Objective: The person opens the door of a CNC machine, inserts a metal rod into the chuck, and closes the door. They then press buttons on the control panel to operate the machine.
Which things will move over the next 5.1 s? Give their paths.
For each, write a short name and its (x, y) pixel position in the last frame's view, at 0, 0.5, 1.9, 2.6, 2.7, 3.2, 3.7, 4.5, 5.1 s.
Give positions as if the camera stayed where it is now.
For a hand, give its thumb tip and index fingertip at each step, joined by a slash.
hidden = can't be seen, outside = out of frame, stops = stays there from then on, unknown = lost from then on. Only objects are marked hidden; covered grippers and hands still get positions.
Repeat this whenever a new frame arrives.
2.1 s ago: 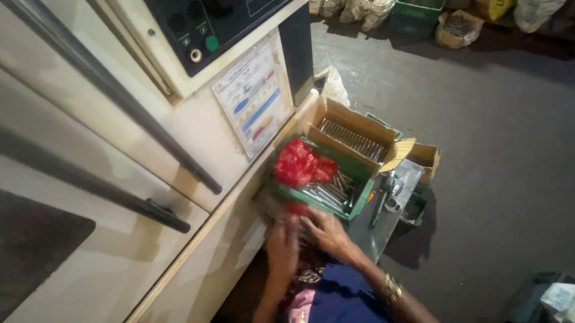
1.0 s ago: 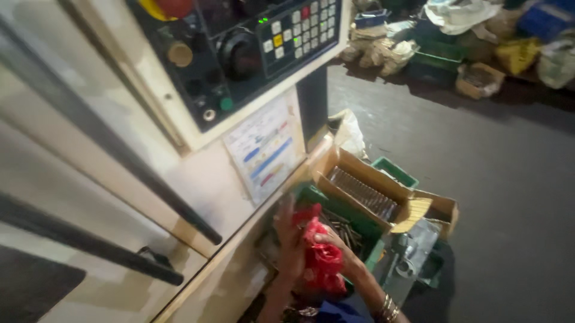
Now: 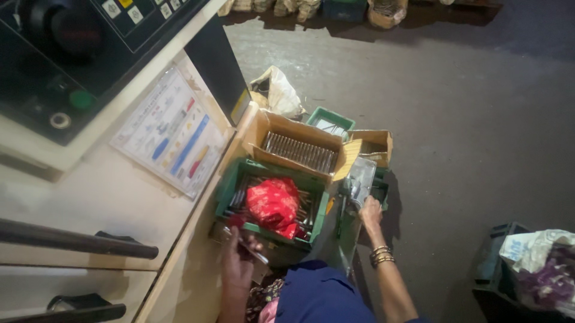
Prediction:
steel rod: (246, 245) (263, 246) (260, 254) (261, 254) (258, 253) (252, 231) (227, 236) (241, 232) (241, 237)
digital caliper: (345, 206) (345, 206) (341, 196) (354, 203) (373, 197) (283, 223) (252, 229) (258, 220) (256, 226)
left hand: (234, 232)/(241, 230) (259, 231)/(268, 234) (260, 236)/(266, 236) (261, 234)/(266, 235) (259, 234)/(266, 235) (255, 216)/(256, 206) (225, 222)/(225, 206) (234, 236)/(252, 230) (234, 241)/(247, 232)
right hand: (364, 200)/(366, 196) (359, 183)/(360, 183) (331, 191)/(334, 190) (372, 183)/(371, 186) (382, 184)/(375, 184) (274, 229)/(266, 199) (266, 234)/(272, 198) (279, 221)/(278, 191) (286, 222)/(279, 191)

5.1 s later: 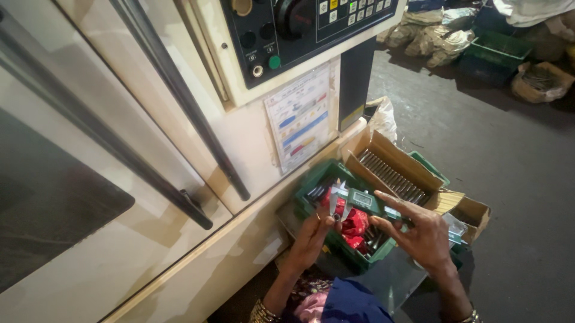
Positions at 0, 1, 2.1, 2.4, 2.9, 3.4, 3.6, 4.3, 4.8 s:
steel rod: (335, 218) (330, 233) (335, 223) (341, 227) (346, 228) (339, 228) (357, 237) (426, 205) hidden
digital caliper: (374, 205) (374, 216) (378, 212) (486, 182) (420, 238) (413, 248) stops
left hand: (330, 217)/(340, 217) (327, 230)/(336, 216) (330, 226)/(332, 223) (340, 228)/(339, 235) (345, 229)/(343, 237) (340, 228)/(341, 230) (347, 229)/(349, 219) (310, 214)/(310, 206) (273, 208)/(270, 201)
right hand: (378, 223)/(381, 195) (381, 235)/(387, 205) (381, 224)/(390, 201) (479, 203)/(495, 194) (413, 241)/(427, 237) (398, 259)/(406, 259) (379, 254)/(377, 243) (420, 202)/(436, 204) (422, 196)/(423, 197)

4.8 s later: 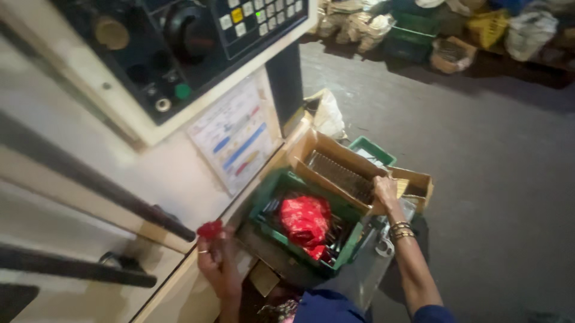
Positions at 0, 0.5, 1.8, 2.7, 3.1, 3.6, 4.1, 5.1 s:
red patterned cloth: (305, 223) (294, 234) (315, 222) (246, 307) stops
steel rod: hidden hidden hidden (196, 239) (206, 236) (216, 309) outside outside
sliding machine door with window: (54, 287) (54, 287) (54, 287) (54, 287) (54, 287) outside outside outside
left hand: (220, 236)/(216, 228) (59, 221)/outside (27, 229)/outside (74, 222)/(94, 220) (68, 228)/(94, 218) (74, 221)/(102, 217) (24, 256)/(54, 249) outside
right hand: (376, 182)/(377, 183) (296, 215)/(294, 207) (281, 217)/(284, 213) (213, 228)/(209, 212) (224, 224)/(213, 212) (208, 288)/(203, 283) (245, 278)/(241, 271) outside

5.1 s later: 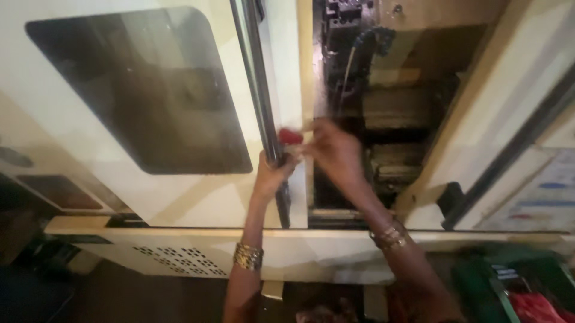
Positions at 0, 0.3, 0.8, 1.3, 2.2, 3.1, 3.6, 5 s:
steel rod: (298, 148) (272, 150) (233, 153) (221, 153) (224, 157) (209, 151) (204, 150) hidden
steel rod: hidden hidden (303, 108) (307, 106) (308, 105) (309, 101) (308, 100) (339, 95)
sliding machine door with window: (166, 99) (158, 98) (121, 110) (109, 106) (116, 108) (105, 107) (97, 107) (242, 123)
left hand: (301, 157)/(298, 146) (274, 148)/(267, 138) (243, 152)/(233, 145) (233, 154)/(221, 145) (234, 158)/(221, 148) (219, 154)/(210, 143) (217, 154)/(206, 143) (262, 158)/(251, 146)
right hand: (304, 148)/(310, 134) (320, 136)/(321, 134) (304, 108)/(302, 110) (305, 105)/(306, 106) (311, 105)/(310, 109) (312, 104)/(313, 104) (311, 103)/(312, 103) (573, 180)/outside

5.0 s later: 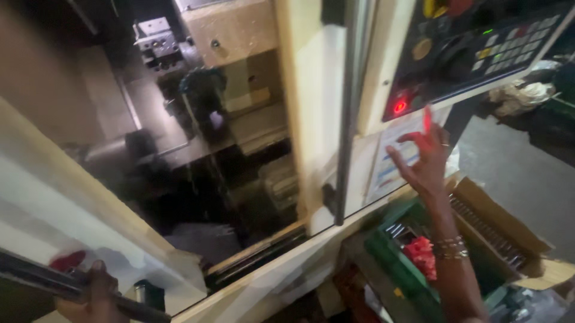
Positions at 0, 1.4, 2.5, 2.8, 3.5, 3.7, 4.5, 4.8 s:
steel rod: hidden (260, 185) (279, 183) (265, 214) (232, 286) (239, 291) (307, 270) (329, 209)
sliding machine door with window: (58, 229) (110, 175) (92, 192) (102, 188) stops
left hand: (106, 268)/(81, 262) (267, 187)/(227, 183) (287, 192)/(280, 179) (282, 203)/(251, 184) (216, 282)/(213, 261) (224, 285)/(215, 264) (252, 282)/(238, 264) (240, 251)/(224, 235)
right hand: (390, 150)/(403, 142) (327, 168)/(307, 179) (318, 173)/(316, 174) (322, 175)/(322, 175) (260, 276)/(253, 281) (262, 286)/(256, 287) (305, 265)/(301, 269) (327, 208)/(319, 210)

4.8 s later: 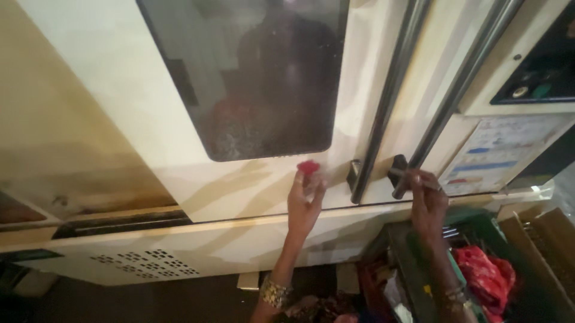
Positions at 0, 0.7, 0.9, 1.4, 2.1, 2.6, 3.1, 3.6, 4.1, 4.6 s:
steel rod: (415, 179) (463, 133) (425, 127) (406, 149) stops
left hand: (324, 182)/(315, 165) (390, 116)/(380, 99) (396, 117)/(388, 102) (399, 126)/(398, 115) (397, 126)/(394, 117) stops
right hand: (414, 176)/(404, 177) (472, 129)/(459, 128) (447, 125)/(431, 126) (431, 129)/(412, 139) (433, 133)/(411, 141) (435, 134)/(411, 143) (437, 133)/(411, 143) (435, 133)/(409, 144) (433, 133)/(408, 143) (429, 135)/(407, 143)

